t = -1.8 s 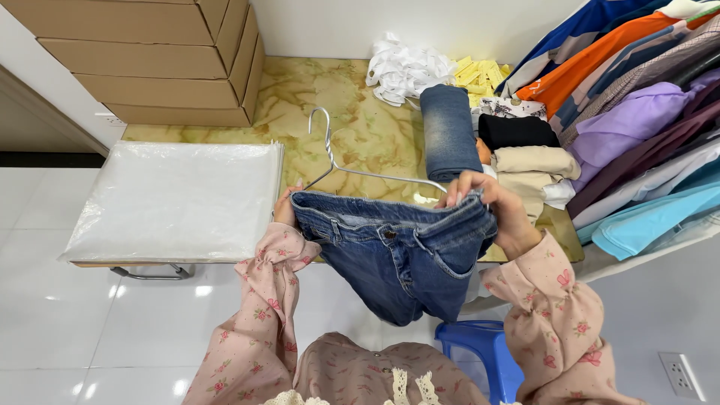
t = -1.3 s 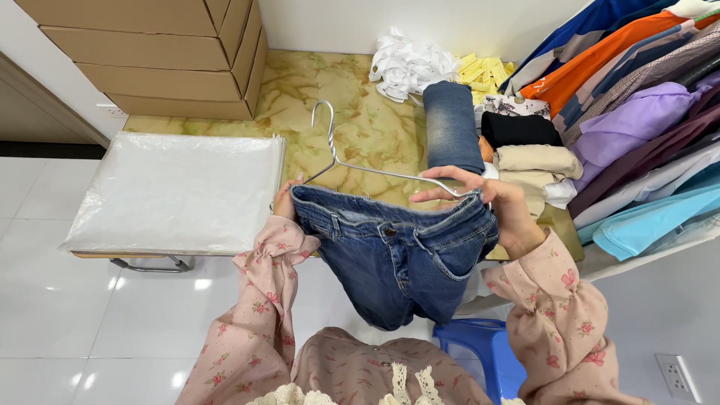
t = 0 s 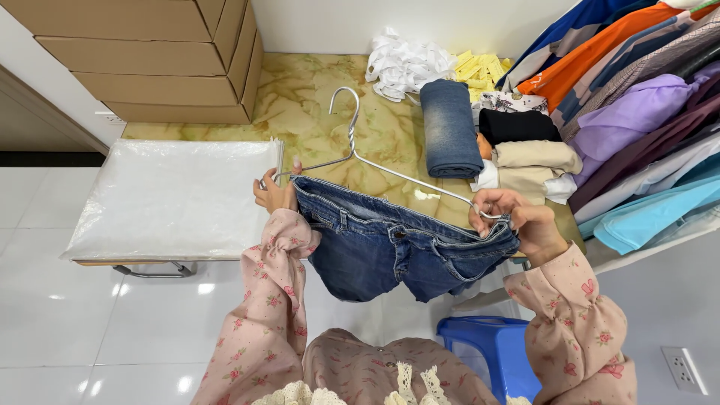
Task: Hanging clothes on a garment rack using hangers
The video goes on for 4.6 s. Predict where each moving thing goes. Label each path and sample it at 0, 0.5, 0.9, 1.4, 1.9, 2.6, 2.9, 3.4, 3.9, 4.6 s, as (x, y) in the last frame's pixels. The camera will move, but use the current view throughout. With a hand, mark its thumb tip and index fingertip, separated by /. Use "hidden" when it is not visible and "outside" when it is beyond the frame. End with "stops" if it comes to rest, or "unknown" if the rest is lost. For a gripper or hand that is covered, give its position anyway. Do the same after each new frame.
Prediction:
blue denim shorts: (401, 250) (400, 247) (396, 251) (379, 258) (369, 249) (369, 244) (371, 248) (370, 254) (392, 246) (398, 249)
notched silver metal hanger: (353, 161) (360, 157) (362, 164) (334, 182) (316, 174) (341, 167) (346, 170) (336, 172) (350, 155) (361, 159)
left hand: (294, 183)/(276, 170) (297, 169)/(272, 174) (284, 186)/(261, 193) (263, 228)/(258, 230) (250, 217)/(242, 221) (253, 207)/(243, 211) (261, 206)/(249, 211) (267, 191)/(264, 199) (294, 184)/(287, 187) (299, 178)/(297, 195)
right hand: (513, 228)/(477, 209) (520, 222)/(482, 203) (524, 215)/(476, 174) (476, 199)/(451, 166) (463, 193)/(433, 165) (459, 186)/(453, 172) (463, 199)/(460, 191) (459, 219)/(443, 194) (491, 207)/(448, 176) (509, 178)/(494, 169)

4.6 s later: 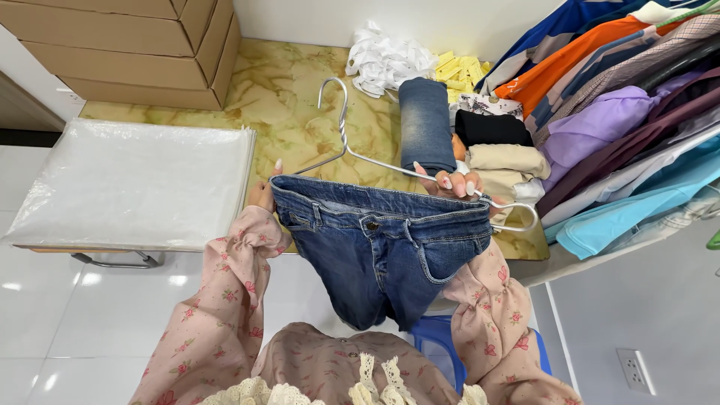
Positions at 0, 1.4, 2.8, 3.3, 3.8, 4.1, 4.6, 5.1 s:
blue denim shorts: (378, 247) (381, 254) (402, 265) (408, 253) (400, 258) (390, 256) (386, 261) (387, 264)
notched silver metal hanger: (345, 155) (402, 179) (373, 189) (395, 172) (397, 195) (384, 189) (360, 187) (362, 186)
left hand: (281, 171)/(279, 189) (308, 168)/(292, 172) (361, 191)/(360, 196) (376, 168)/(368, 175) (388, 190)/(379, 193) (377, 186)/(371, 192) (353, 184)/(352, 189) (356, 190)/(356, 195)
right hand: (490, 181)/(476, 172) (504, 224)/(484, 235) (496, 233)/(501, 234) (543, 232)/(543, 233) (508, 244)/(503, 263) (461, 253)/(457, 265) (462, 243)/(458, 263) (456, 246)/(455, 262)

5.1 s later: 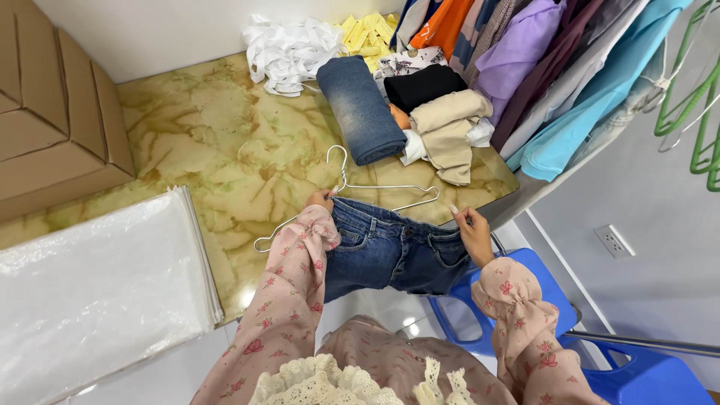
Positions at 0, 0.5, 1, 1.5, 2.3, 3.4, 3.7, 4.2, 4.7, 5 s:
blue denim shorts: (396, 250) (404, 249) (407, 244) (465, 250) (507, 187) (500, 190) (487, 202) (445, 226) (411, 243) (395, 250)
thin silver wire hanger: hidden hidden hidden outside outside outside outside outside (391, 156) (361, 166)
left hand: (334, 191)/(335, 195) (342, 192)/(328, 191) (352, 192)/(352, 196) (387, 186)/(399, 177) (437, 146)/(442, 134) (429, 154)/(433, 142) (411, 161)/(417, 147) (367, 173)/(365, 161) (319, 180)/(255, 152) (296, 177)/(262, 166)
right hand: (454, 207)/(458, 221) (454, 210)/(469, 218) (483, 247)/(493, 235) (598, 244)/(598, 227) (637, 136)/(673, 125) (637, 141)/(619, 135) (621, 171)/(604, 170) (562, 201)/(545, 204) (520, 211)/(509, 219) (504, 223)/(493, 239)

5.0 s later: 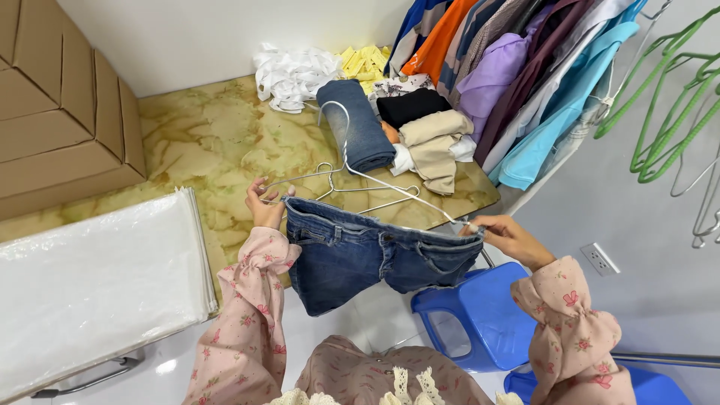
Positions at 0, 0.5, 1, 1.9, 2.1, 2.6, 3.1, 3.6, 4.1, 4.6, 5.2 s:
blue denim shorts: (378, 254) (370, 278) (356, 283) (321, 295) (317, 292) (319, 286) (315, 275) (315, 274) (324, 271) (336, 270) (333, 272)
thin silver wire hanger: (347, 173) (348, 184) (311, 207) (263, 227) (263, 228) (276, 219) (282, 210) (286, 208) (294, 202) (315, 200) (319, 210)
left hand: (293, 188)/(262, 178) (288, 198)/(267, 198) (254, 231)/(235, 238) (199, 264)/(188, 282) (195, 266)/(185, 281) (197, 260)/(193, 270) (191, 259)/(194, 259) (192, 259)/(193, 260) (196, 258)/(202, 259) (218, 249)/(219, 245) (221, 248)/(219, 249)
right hand: (472, 227)/(463, 242) (462, 256)/(458, 266) (442, 247)/(440, 255) (395, 234)/(390, 241) (396, 238)/(392, 243) (390, 232)/(387, 237) (390, 212)/(381, 203) (390, 207)/(394, 202) (394, 203)/(398, 198) (408, 213)/(408, 203) (416, 231)/(406, 223)

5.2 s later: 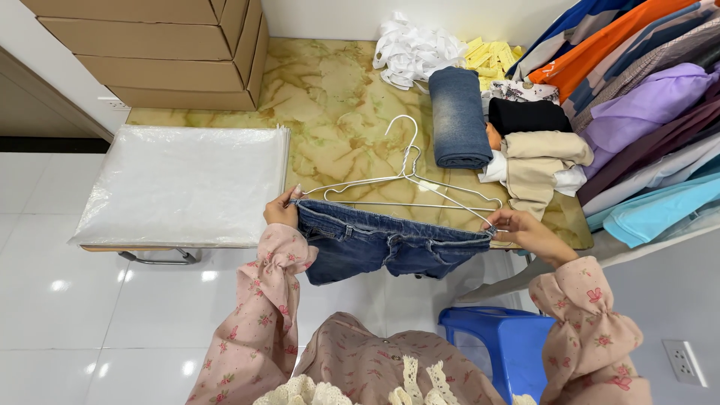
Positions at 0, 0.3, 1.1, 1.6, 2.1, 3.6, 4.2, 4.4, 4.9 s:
blue denim shorts: (389, 245) (390, 246) (399, 249) (420, 252) (419, 248) (411, 246) (423, 262) (426, 259) (441, 260)
thin silver wire hanger: (402, 181) (407, 182) (443, 193) (480, 208) (488, 212) (486, 211) (502, 233) (513, 235) (525, 241)
left hand: (298, 187)/(296, 187) (304, 188)/(306, 193) (321, 234)/(330, 220) (366, 221)/(374, 209) (365, 202)/(362, 191) (362, 205)/(386, 199) (381, 220)/(403, 219) (397, 202)/(411, 202) (408, 232)/(406, 228)
right hand: (489, 237)/(481, 226) (491, 212)/(478, 216) (502, 200)/(507, 190) (471, 208)/(476, 204) (478, 208)/(499, 220) (472, 199)/(482, 215) (490, 215)/(498, 238) (504, 217)/(508, 240) (520, 226)/(528, 243)

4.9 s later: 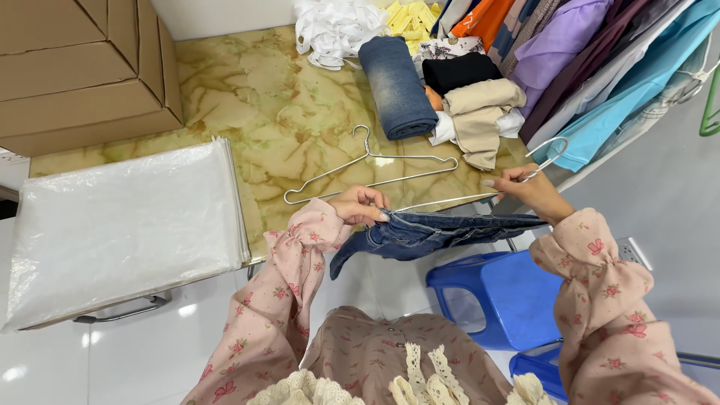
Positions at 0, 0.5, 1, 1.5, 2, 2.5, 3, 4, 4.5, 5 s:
blue denim shorts: (423, 234) (416, 231) (421, 232) (441, 248) (536, 309) (582, 254) (613, 275) (609, 248) (571, 232) (595, 183)
thin silver wire hanger: (495, 196) (491, 188) (468, 182) (503, 199) (601, 209) (700, 162) (676, 159) (691, 159) (669, 133) (714, 87)
left hand: (385, 216)/(382, 213) (366, 186)/(378, 190) (346, 163)/(346, 165) (406, 143)/(406, 137) (508, 156)/(512, 168) (583, 179)/(558, 189) (621, 191)/(599, 196) (661, 180)/(648, 190) (642, 128)/(632, 122) outside/(678, 82)
right hand: (486, 183)/(497, 196) (481, 175)/(491, 188) (482, 190)/(468, 196) (558, 259)/(540, 256) (590, 260)/(586, 237) (693, 200)/(671, 184) outside/(698, 166) outside/(703, 165) (697, 143)/(681, 136) (712, 92)/(698, 85)

